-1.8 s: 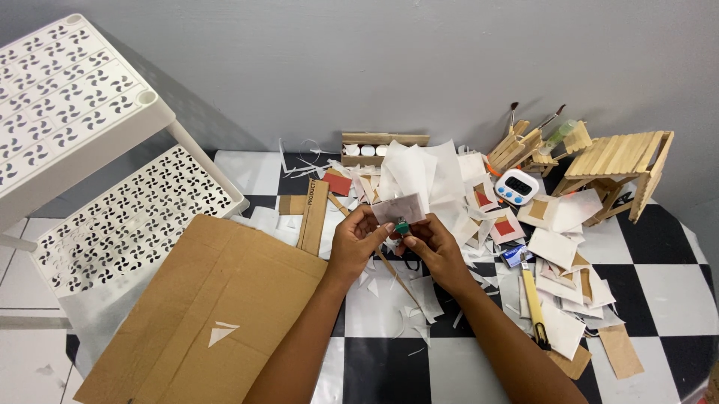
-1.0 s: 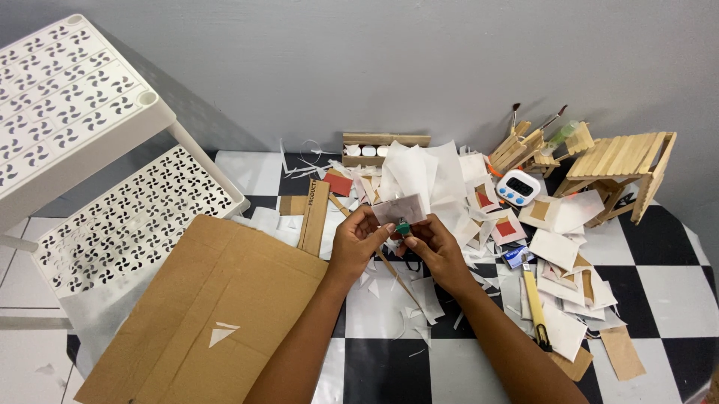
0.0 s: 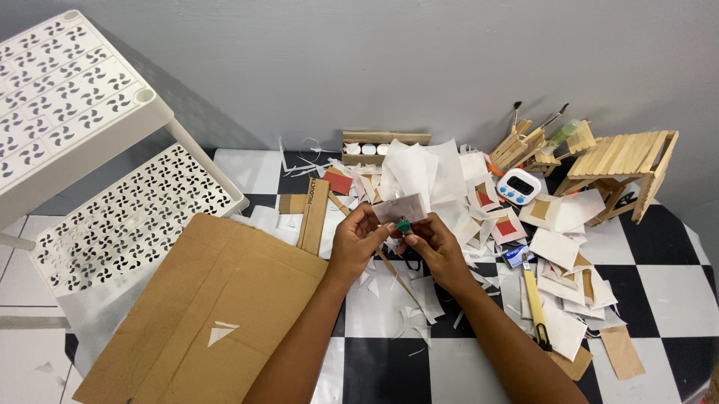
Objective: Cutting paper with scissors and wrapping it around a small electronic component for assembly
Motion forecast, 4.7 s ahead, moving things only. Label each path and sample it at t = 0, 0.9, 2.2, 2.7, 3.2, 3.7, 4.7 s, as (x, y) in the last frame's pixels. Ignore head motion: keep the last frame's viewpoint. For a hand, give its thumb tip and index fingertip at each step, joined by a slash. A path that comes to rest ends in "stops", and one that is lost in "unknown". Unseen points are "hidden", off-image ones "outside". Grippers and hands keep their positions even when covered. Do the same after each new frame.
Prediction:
paper-wrapped cardboard square: (399, 209) (395, 210) (363, 201) (346, 197) (346, 199) stops
green and silver stapler: (403, 226) (401, 227) (400, 221) (392, 229) (396, 235) stops
left hand: (395, 225)/(389, 216) (385, 217)/(383, 211) (357, 201)/(356, 198) (349, 202)/(342, 193) (350, 209)/(347, 193) (349, 210)/(348, 193) (355, 210)/(353, 191)
right hand: (406, 237)/(404, 226) (406, 237)/(402, 225) (409, 234)/(404, 217) (394, 241)/(396, 223) (393, 243)/(396, 222) (405, 228)/(401, 222) (456, 206)/(464, 195)

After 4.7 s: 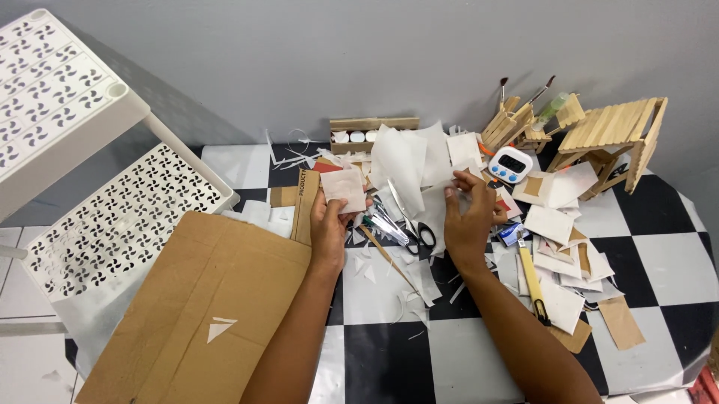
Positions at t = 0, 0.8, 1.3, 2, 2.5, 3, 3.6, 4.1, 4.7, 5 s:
thin white paper sheet: (436, 166) (439, 154) (446, 151) (417, 148) (393, 162) (379, 172) stops
right hand: (449, 188)/(457, 177) (433, 189)/(441, 168) (437, 187)/(469, 157) (417, 200)/(439, 167) (402, 210)/(411, 180) (397, 217)/(400, 187) stops

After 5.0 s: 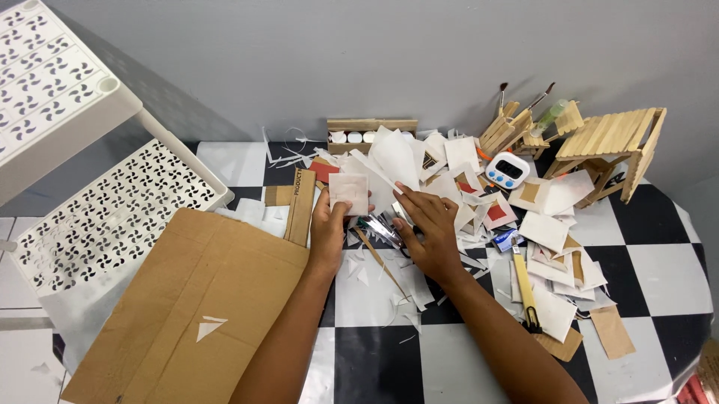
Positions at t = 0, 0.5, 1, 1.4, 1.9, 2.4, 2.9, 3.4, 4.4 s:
paper-wrapped cardboard square: (348, 194) (349, 195) (350, 197) (358, 202) (369, 208) (341, 196) (388, 222) (380, 215) (394, 214)
thin white paper sheet: (376, 175) (374, 178) (367, 180) (361, 194) (368, 206) (429, 192) (395, 199) (396, 219) (398, 208)
left hand: (352, 201)/(353, 187) (352, 203)/(354, 190) (351, 206)/(352, 195) (329, 187)/(358, 179) (356, 202)/(363, 194) (339, 193)/(341, 181) (384, 221)/(387, 216) (382, 216)/(383, 213) (382, 218)/(367, 184)
right hand: (394, 218)/(393, 191) (392, 220)/(391, 194) (386, 231)/(387, 204) (365, 257)/(361, 232) (389, 226)/(407, 193) (429, 210)/(436, 199) (394, 237)/(392, 232) (406, 218)/(417, 188) (398, 226)/(404, 215)

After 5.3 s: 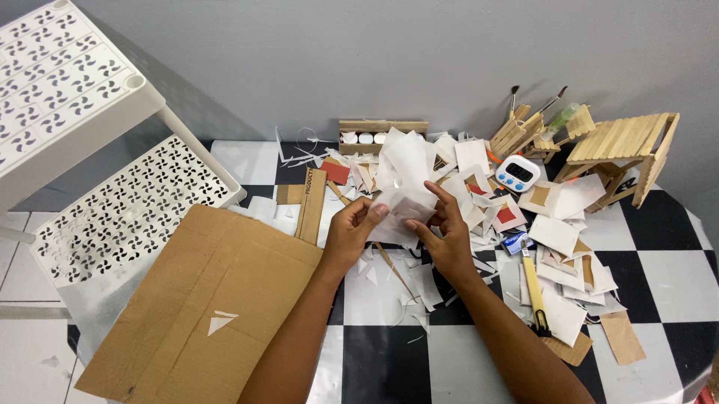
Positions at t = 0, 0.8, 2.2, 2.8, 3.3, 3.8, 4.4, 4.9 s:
thin white paper sheet: (397, 222) (380, 207) (396, 208) stops
left hand: (383, 208)/(382, 214) (368, 206)/(373, 200) (387, 214)/(387, 205) (391, 212)/(388, 206) (393, 222)/(392, 214) stops
right hand: (410, 223)/(431, 181) (415, 221)/(413, 214) (404, 221)/(414, 186) (407, 224)/(409, 194) (406, 226)/(414, 188) (410, 224)/(430, 181) (411, 221)/(420, 188) (411, 221)/(421, 189)

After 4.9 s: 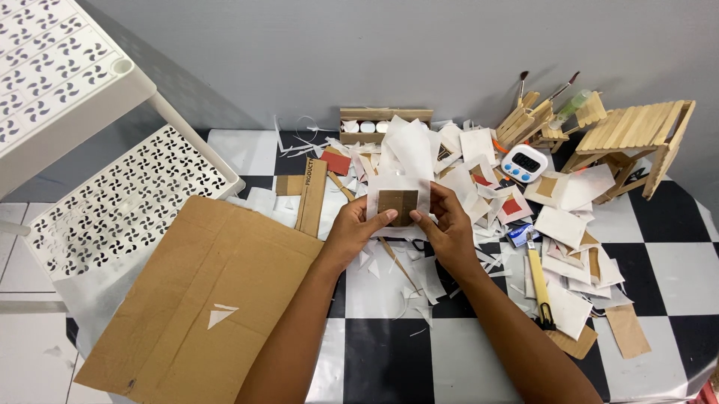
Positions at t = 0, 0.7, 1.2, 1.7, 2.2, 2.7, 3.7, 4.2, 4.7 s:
left hand: (396, 210)/(396, 202) (399, 217)/(400, 212) (405, 215)/(406, 202) (403, 214)/(401, 195) (398, 211)/(397, 205) (397, 204)/(396, 199) (384, 215)/(379, 219) (392, 212)/(388, 214) (396, 209)/(391, 211)
right hand: (414, 214)/(424, 180) (417, 211)/(425, 180) (423, 209)/(428, 198) (420, 205)/(430, 197) (415, 207)/(426, 200) (417, 206)/(425, 198) (418, 210)/(428, 202) (416, 212)/(419, 204) (418, 210)/(418, 202)

